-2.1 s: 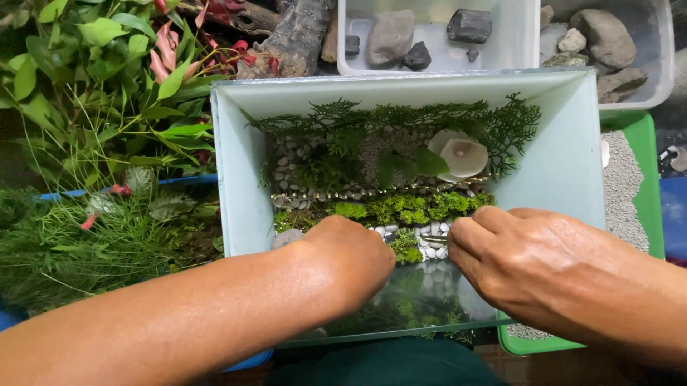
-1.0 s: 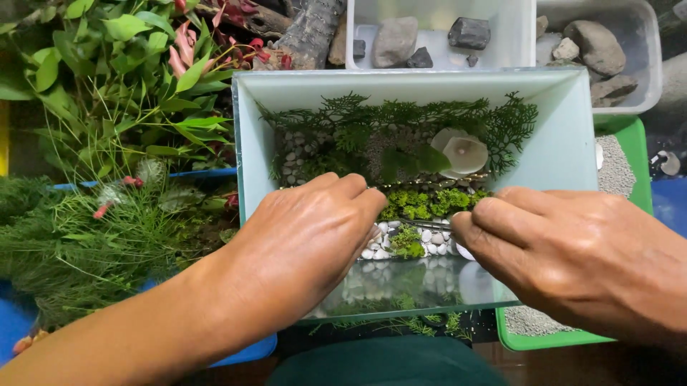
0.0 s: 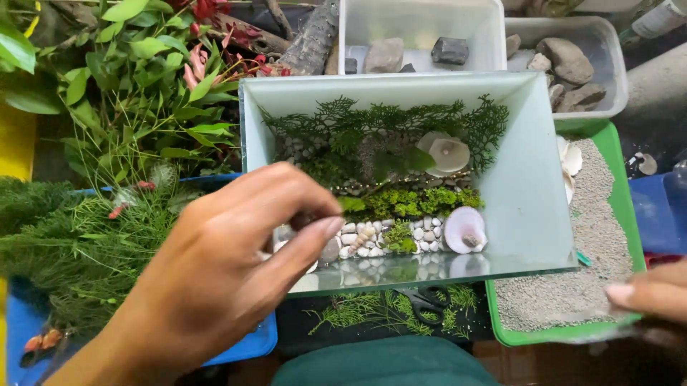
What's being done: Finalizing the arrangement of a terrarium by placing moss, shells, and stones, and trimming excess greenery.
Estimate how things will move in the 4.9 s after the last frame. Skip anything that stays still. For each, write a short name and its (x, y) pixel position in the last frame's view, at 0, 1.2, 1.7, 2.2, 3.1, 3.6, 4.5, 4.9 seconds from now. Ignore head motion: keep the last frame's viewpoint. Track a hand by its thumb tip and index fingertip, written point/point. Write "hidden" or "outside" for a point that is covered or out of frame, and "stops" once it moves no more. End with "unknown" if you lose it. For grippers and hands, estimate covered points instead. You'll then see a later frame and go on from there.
black-handled scissors: (421, 300) (445, 355) (455, 371) (439, 342) (428, 327) (430, 327) (408, 302) (416, 298)
thin green plant sprig: hidden (390, 327) (383, 315) (380, 317) (378, 326) (392, 309) (364, 371) (385, 217)
left hand: (334, 228)/(331, 227) (377, 319)/(383, 314) (367, 306)/(366, 295) (378, 311)/(374, 298) (383, 315)/(383, 300) (381, 311)/(379, 298) (361, 333)/(358, 323) (384, 233)/(384, 207)
right hand: (641, 338)/(610, 280) (451, 349)/(421, 327) outside/(435, 364) (453, 362)/(406, 349) (443, 354)/(400, 341) (423, 343)/(406, 308) (422, 322)/(406, 294) (423, 323)/(415, 295)

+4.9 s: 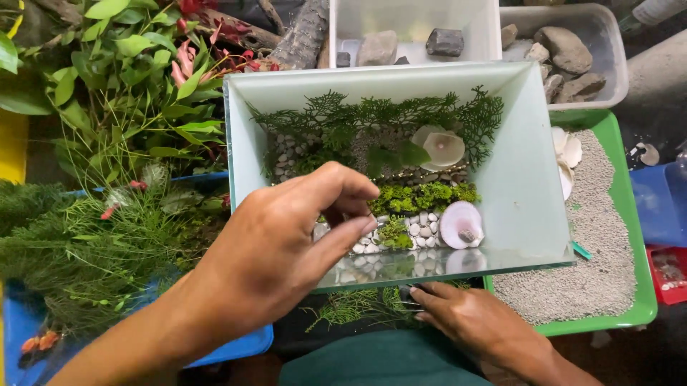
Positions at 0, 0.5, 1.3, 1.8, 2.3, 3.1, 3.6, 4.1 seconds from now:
metal tweezers: hidden (527, 342) (415, 191) (417, 193) (418, 189) hidden hidden hidden
thin green plant sprig: (370, 212) (388, 181) (391, 201) (391, 202) hidden hidden hidden hidden
left hand: (370, 229)/(369, 202) (379, 197)/(384, 169) (382, 210)/(384, 200) (384, 213)/(388, 201) (365, 193)/(363, 172) (324, 162)/(319, 163) stops
right hand: (420, 318)/(411, 291) (575, 361)/(543, 301) (459, 187)/(442, 171) (469, 187)/(447, 172) (451, 189)/(449, 180) (378, 214)/(402, 222) (400, 206)/(420, 217) (390, 221)/(408, 217)

